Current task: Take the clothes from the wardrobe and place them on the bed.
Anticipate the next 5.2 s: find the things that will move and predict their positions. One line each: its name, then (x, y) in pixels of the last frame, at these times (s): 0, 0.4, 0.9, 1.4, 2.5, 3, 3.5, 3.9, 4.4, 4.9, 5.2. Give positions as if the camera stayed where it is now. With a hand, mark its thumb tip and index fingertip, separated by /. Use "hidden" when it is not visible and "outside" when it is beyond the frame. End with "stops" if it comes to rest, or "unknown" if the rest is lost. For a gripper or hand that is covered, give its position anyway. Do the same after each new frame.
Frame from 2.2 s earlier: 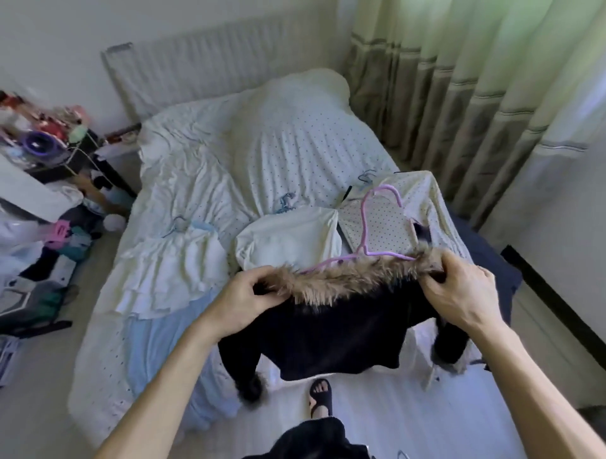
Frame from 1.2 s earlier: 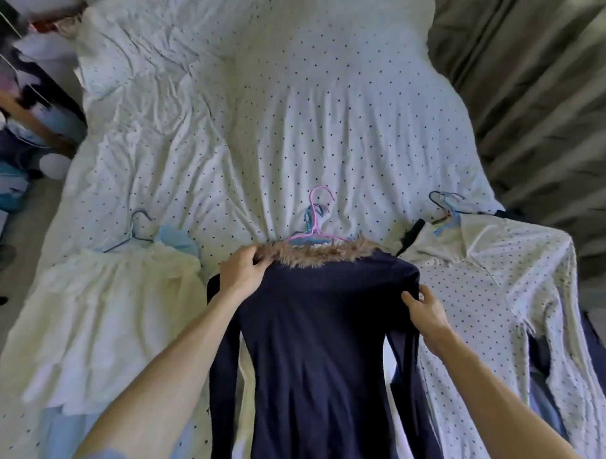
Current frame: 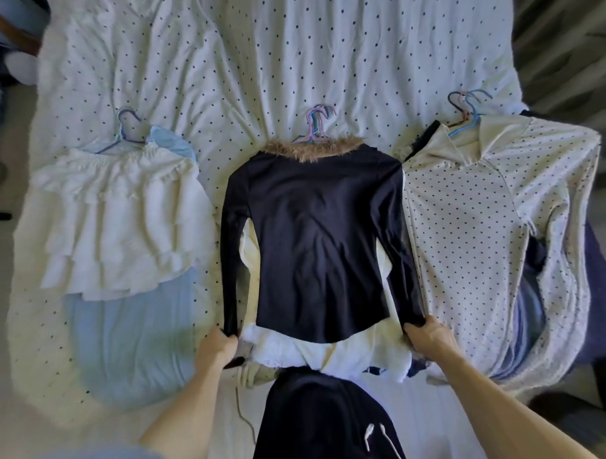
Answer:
black fur-trimmed top on hanger: (317, 246) (312, 237) (320, 160) stops
left hand: (232, 337)/(221, 334) (287, 355)/(273, 332) outside/(440, 444) outside unknown
right hand: (407, 328)/(418, 329) (405, 377)/(409, 357) outside outside unknown

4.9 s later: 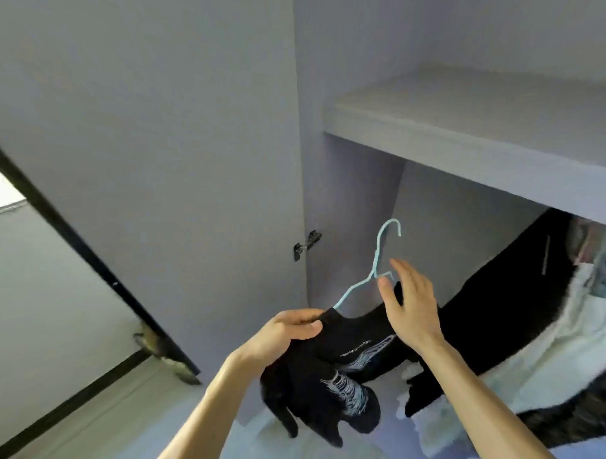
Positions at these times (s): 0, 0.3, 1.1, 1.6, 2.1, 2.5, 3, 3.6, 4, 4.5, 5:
black butterfly T-shirt on hanger: (336, 369) outside hidden hidden hidden hidden hidden hidden hidden hidden hidden
left hand: (318, 329)/(336, 321) outside unknown
right hand: (380, 278)/(387, 266) (238, 380)/(261, 386) unknown

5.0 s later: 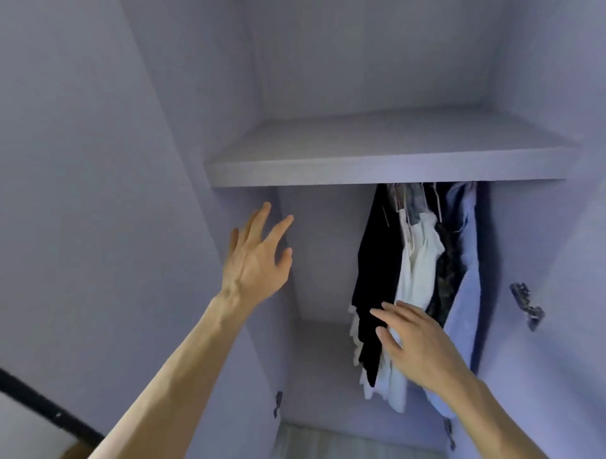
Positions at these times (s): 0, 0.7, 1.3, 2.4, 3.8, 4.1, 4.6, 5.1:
plain black top on hanger: (377, 274) (377, 274) (370, 288) (305, 373) hidden hidden hidden hidden
left hand: (285, 253)/(286, 221) (318, 175)/(309, 147) (318, 176)/(305, 151) (282, 373)/(289, 375) unknown
right hand: (380, 327)/(373, 309) (389, 241)/(399, 222) (379, 234)/(379, 232) (294, 449)/(296, 436) unknown

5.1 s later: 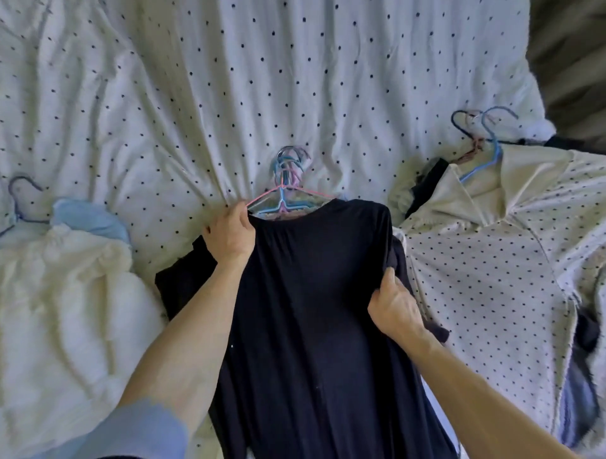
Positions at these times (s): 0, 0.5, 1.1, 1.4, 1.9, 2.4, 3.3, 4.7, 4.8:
plain black top on hanger: (308, 331) (307, 352) (316, 316) stops
left hand: (239, 211)/(243, 209) (254, 243)/(242, 216) outside outside unknown
right hand: (383, 292)/(386, 281) (390, 312)/(396, 294) outside outside unknown

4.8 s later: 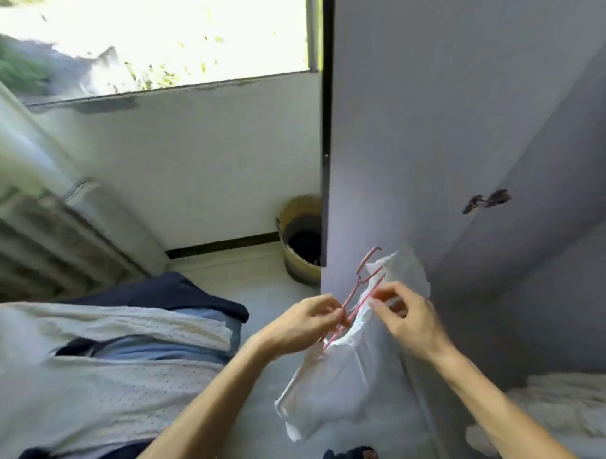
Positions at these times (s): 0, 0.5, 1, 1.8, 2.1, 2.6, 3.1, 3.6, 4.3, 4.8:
white ruffle-neck dress on pink hanger: (341, 369) outside outside hidden hidden hidden outside outside hidden hidden
left hand: (342, 311)/(344, 322) outside outside unknown
right hand: (369, 301)/(374, 296) outside/(130, 446) outside unknown

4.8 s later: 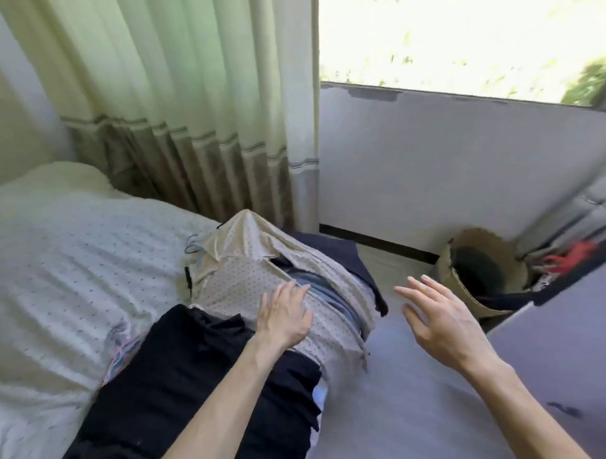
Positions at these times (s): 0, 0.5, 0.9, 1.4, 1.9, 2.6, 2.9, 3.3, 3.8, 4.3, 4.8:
white frilly camisole on wire hanger: hidden outside outside outside outside outside outside outside outside (591, 423) (442, 352)
left hand: (310, 305)/(307, 280) (581, 275)/(592, 260) outside unknown
right hand: (404, 309)/(397, 288) outside outside unknown

